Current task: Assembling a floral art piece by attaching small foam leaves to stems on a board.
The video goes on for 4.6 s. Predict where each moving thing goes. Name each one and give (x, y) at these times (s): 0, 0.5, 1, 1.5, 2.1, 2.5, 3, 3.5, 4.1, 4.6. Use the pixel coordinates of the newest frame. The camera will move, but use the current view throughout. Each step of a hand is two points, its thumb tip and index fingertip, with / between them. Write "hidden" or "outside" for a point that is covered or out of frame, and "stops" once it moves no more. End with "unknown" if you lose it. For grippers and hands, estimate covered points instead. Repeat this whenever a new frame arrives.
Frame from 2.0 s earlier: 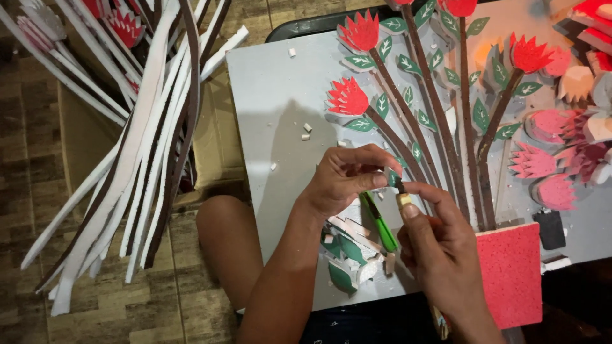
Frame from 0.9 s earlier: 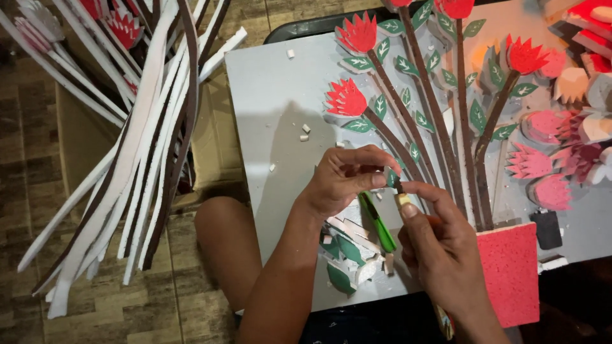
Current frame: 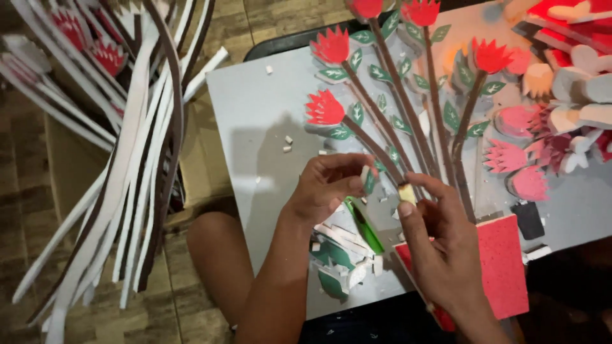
small green foam leaf: (368, 181) (377, 213) (370, 176) (368, 170) (377, 169) (371, 164) stops
craft knife with long yellowish handle: (406, 195) (392, 188) (393, 197) (387, 182) (392, 173) (406, 165) (392, 191) (381, 189) stops
left hand: (358, 186)/(367, 163) (366, 216)/(375, 198) (359, 180)/(367, 157) (360, 170)/(366, 149) (362, 169)/(370, 148) stops
right hand: (403, 212)/(405, 178) (395, 206)/(403, 203) (579, 260)/(571, 260) (539, 266)/(536, 264) (407, 212)/(432, 177) (403, 194)/(410, 158) (397, 212)/(394, 172) (386, 208)/(377, 172) stops

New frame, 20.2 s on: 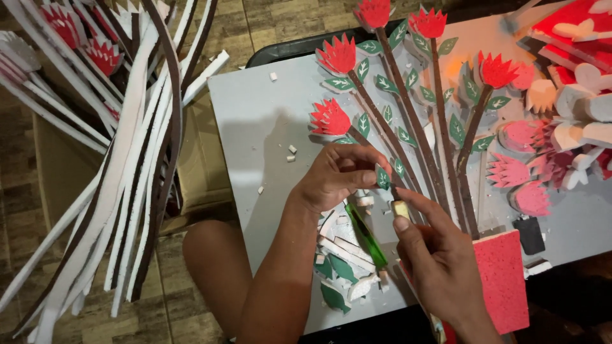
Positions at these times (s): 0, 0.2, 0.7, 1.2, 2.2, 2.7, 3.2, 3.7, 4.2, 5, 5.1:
small green foam leaf: (382, 178) (382, 177) (385, 177) (383, 173) (385, 176) (385, 176) (385, 174) (383, 166) (379, 162) (383, 168) (386, 165)
craft knife with long yellowish handle: (401, 209) (398, 208) (400, 205) (404, 210) (399, 209) (399, 205) (399, 204) (424, 197) (411, 205) (421, 196) (421, 193)
left hand: (372, 182)/(378, 161) (372, 182)/(378, 162) (375, 181)/(378, 165) (372, 178)/(377, 160) (376, 181)/(382, 163) (375, 182)/(378, 165) (377, 179)/(381, 163) (372, 167)/(378, 147) (376, 175)/(382, 152) (379, 163)/(387, 149) (377, 158)/(388, 146)
right hand: (399, 228)/(395, 194) (398, 225)/(393, 194) (396, 222)/(392, 192) (405, 228)/(398, 197) (402, 225)/(393, 199) (398, 222)/(394, 193) (397, 221)/(394, 191) (422, 213)/(420, 180) (404, 223)/(407, 188) (421, 211)/(416, 184) (420, 208)/(414, 182)

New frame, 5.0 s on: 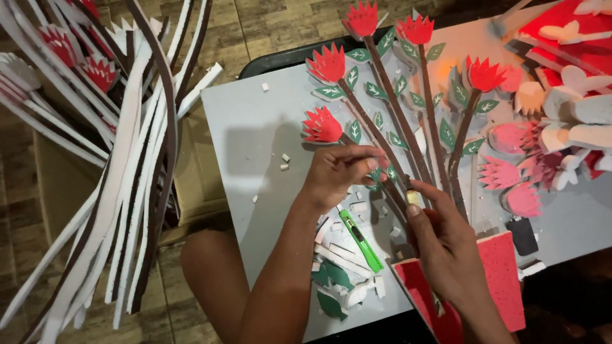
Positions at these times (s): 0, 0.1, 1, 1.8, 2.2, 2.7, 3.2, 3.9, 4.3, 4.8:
small green foam leaf: (376, 173) (378, 170) (380, 166) (381, 167) (381, 168) (380, 167) (375, 164) (380, 150) (390, 140) (363, 148)
craft knife with long yellowish handle: (413, 199) (413, 196) (391, 187) (395, 196) (395, 196) (408, 209) (405, 229) (339, 238) (333, 233) (328, 231)
left hand: (371, 168)/(379, 154) (369, 163)/(379, 152) (372, 170)/(381, 148) (372, 170)/(380, 148) (372, 171)/(381, 151) (369, 169)/(378, 146) (368, 165)/(378, 147) (375, 164)/(381, 134) (389, 155)/(381, 135) (365, 161)/(365, 139)
right hand: (413, 214)/(408, 187) (412, 211)/(407, 186) (392, 200)/(386, 173) (395, 212)/(390, 183) (394, 210)/(389, 182) (407, 227)/(402, 194) (403, 247)/(400, 211) (352, 270)/(344, 235) (341, 264)/(338, 228) (337, 260)/(332, 225)

